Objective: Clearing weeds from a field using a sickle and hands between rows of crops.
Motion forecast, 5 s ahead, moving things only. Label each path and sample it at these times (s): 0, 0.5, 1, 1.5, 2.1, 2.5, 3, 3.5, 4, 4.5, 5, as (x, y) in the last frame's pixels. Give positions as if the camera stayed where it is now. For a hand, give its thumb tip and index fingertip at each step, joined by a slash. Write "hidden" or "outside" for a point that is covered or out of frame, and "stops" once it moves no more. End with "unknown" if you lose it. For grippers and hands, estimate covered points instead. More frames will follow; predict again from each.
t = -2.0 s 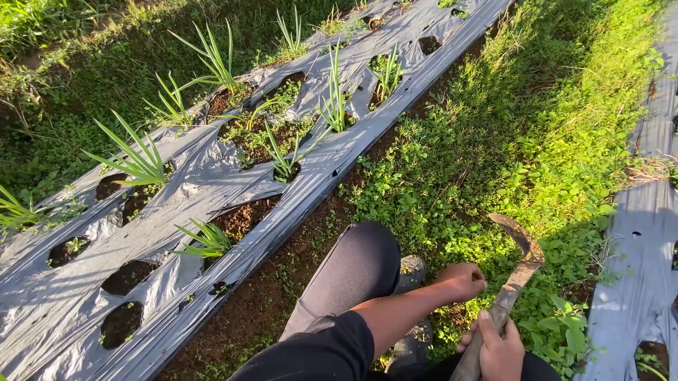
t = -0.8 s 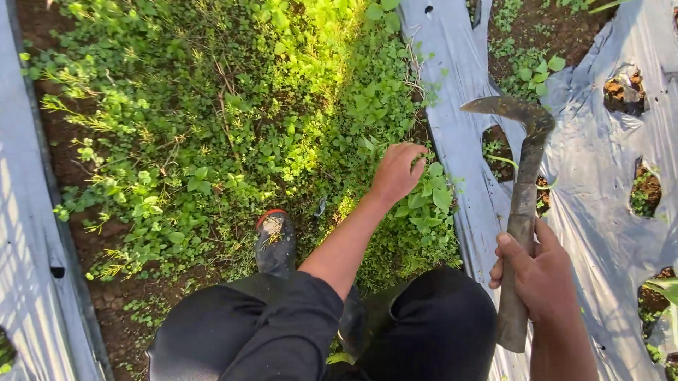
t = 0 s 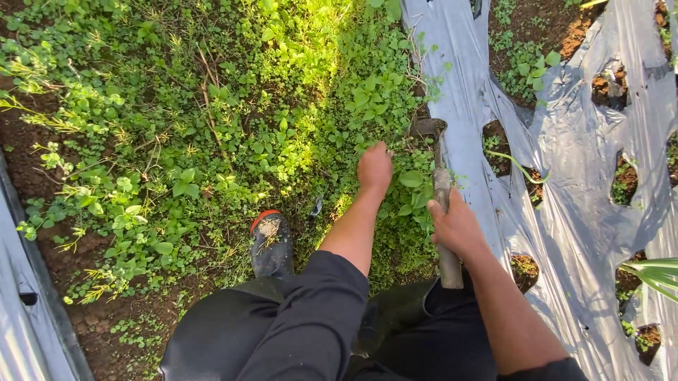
sickle with wooden handle: (442, 185) (461, 177) (436, 197) (419, 203) (444, 194) (449, 193) (459, 172) (436, 201) (423, 220) (451, 210) (467, 206)
left hand: (392, 157)/(386, 157) (385, 166)/(385, 161) (385, 169)/(385, 162) (381, 176)/(382, 170) (377, 170)/(372, 160) (384, 178)/(382, 173) (382, 188)/(382, 184) (376, 185)/(376, 180) (377, 189)/(378, 185) (378, 189)/(379, 185) (370, 193)/(372, 188)
right hand: (432, 201)/(447, 192) (444, 199)/(460, 189) (426, 213)/(435, 206) (405, 225)/(422, 210) (432, 214)/(451, 196) (435, 215)/(453, 197) (443, 199)/(464, 179) (421, 221)/(444, 210) (416, 241)/(429, 223) (444, 233)/(450, 223) (458, 229)/(465, 213)

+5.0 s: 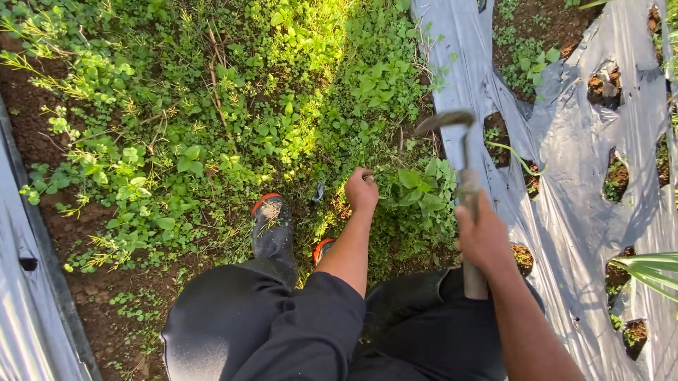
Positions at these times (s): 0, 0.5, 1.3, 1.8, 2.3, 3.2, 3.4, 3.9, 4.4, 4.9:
sickle with wooden handle: (468, 188) (487, 172) (404, 223) (409, 210) (402, 226) (400, 223) (410, 212) (412, 196) (411, 211) (401, 177)
left hand: (372, 180)/(373, 175) (363, 188)/(364, 183) (351, 194)/(351, 187) (340, 198)/(341, 194) (336, 198)/(337, 193) (327, 199)/(330, 194) stops
right hand: (459, 211)/(467, 196) (471, 193)/(492, 176) (414, 249)/(413, 238) (419, 230)/(417, 212) (417, 243)/(415, 231) (404, 238)/(402, 229) (428, 229)/(422, 218) (432, 211)/(421, 195) (425, 230)/(421, 216) (410, 204)/(412, 188)

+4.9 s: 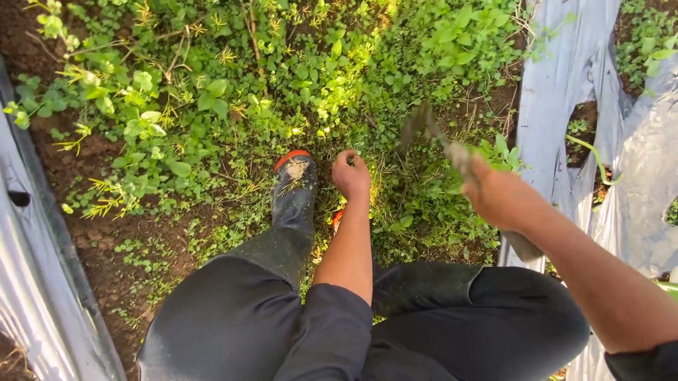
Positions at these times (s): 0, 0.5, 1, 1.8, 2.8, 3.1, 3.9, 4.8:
sickle with wooden handle: (461, 161) (463, 164) (478, 143) (450, 214) (446, 228) (469, 123) (467, 162) (557, 228)
left hand: (358, 161)/(357, 155) (357, 162)/(357, 156) (355, 162)/(355, 153) (344, 161)/(343, 153) (324, 154)/(323, 147) (323, 157)/(322, 149) (348, 152)/(348, 144) (472, 170)/(481, 164)
right hand: (466, 195)/(469, 175) (471, 195)/(471, 177) (495, 170)/(488, 162) (461, 232)/(453, 212) (462, 240)/(450, 222) (468, 152)/(471, 125) (480, 192)/(475, 179) (549, 254)/(542, 260)

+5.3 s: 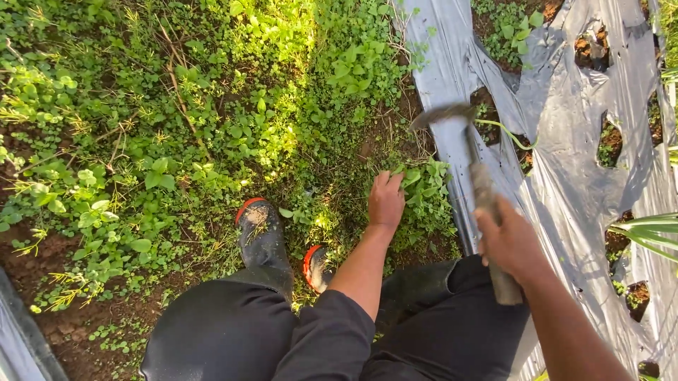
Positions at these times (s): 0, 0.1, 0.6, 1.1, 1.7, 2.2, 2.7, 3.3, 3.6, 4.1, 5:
sickle with wooden handle: (482, 188) (502, 170) (485, 178) (437, 219) (434, 214) (422, 212) (435, 212) (438, 175) (415, 250) (416, 244) (410, 243)
small bunch of leafy weeds: (407, 176) (406, 175) (401, 177) (398, 185) (387, 194) (374, 188) (357, 187) (324, 173) (321, 170) (325, 167) (328, 168)
left hand: (400, 188)/(404, 178) (400, 187)/(404, 177) (395, 187)/(398, 176) (392, 189)/(394, 181) (386, 202)/(383, 191) (371, 202)/(369, 191) (362, 199)/(353, 190) (333, 175)/(324, 167) (327, 171)/(320, 162) (330, 170)/(325, 160) (333, 170)/(331, 159)
right hand: (477, 214)/(490, 202) (488, 203)/(499, 194) (473, 209)/(487, 191) (435, 247)/(443, 232) (436, 243)/(440, 224) (428, 239)/(436, 221) (435, 242)/(448, 218) (428, 208)/(447, 184) (426, 273)/(427, 256) (425, 271)/(428, 258) (418, 269)/(422, 255)

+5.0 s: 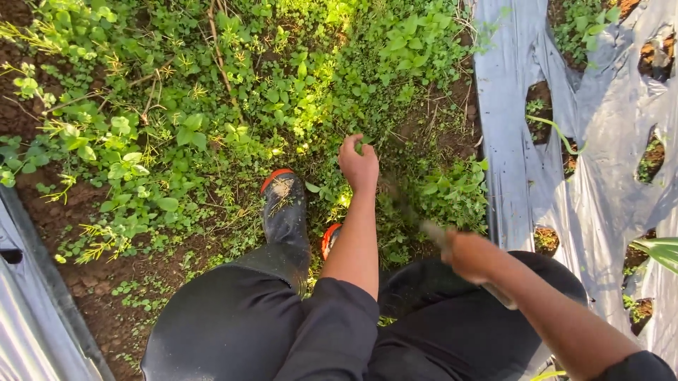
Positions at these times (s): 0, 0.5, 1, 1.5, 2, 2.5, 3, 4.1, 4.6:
sickle with wooden handle: (435, 234) (438, 233) (443, 255) (436, 258) (508, 195) (529, 244) (528, 245) (538, 215) (490, 235)
left hand: (364, 150)/(363, 137) (364, 151)/(363, 139) (367, 150)/(366, 140) (366, 150)/(365, 140) (368, 149)/(369, 140) (476, 187)/(476, 160) (464, 195)/(458, 184) (437, 186)/(443, 184) (432, 185)/(438, 184)
right hand: (441, 262)/(445, 248) (431, 258)/(436, 239) (452, 272)/(461, 266) (440, 274)/(448, 272) (509, 230)/(522, 209) (501, 270)/(502, 279) (504, 270)/(526, 258) (512, 242)/(542, 228) (468, 261)/(488, 237)

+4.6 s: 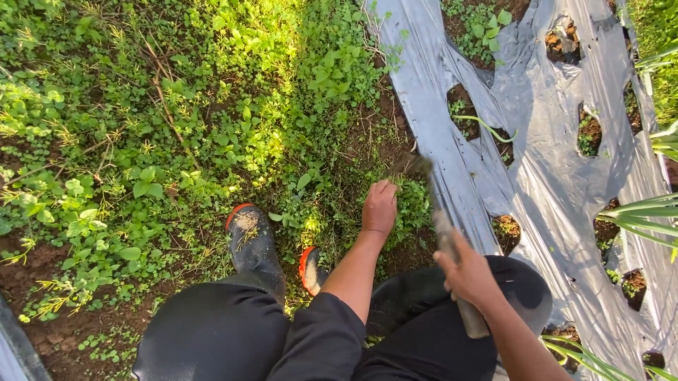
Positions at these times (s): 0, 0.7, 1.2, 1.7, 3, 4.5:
sickle with wooden handle: (444, 228) (468, 207) (455, 210) (443, 217) (421, 207) (516, 203)
left hand: (393, 193)/(398, 191) (387, 193)/(392, 191) (385, 198)/(388, 195) (361, 199)/(360, 193) (319, 177)/(311, 168) (368, 176)/(371, 165)
right hand: (427, 256)/(445, 230) (451, 235)/(475, 215) (444, 236)/(456, 214) (433, 241)/(440, 219) (424, 241)/(428, 214) (508, 242)/(518, 207)

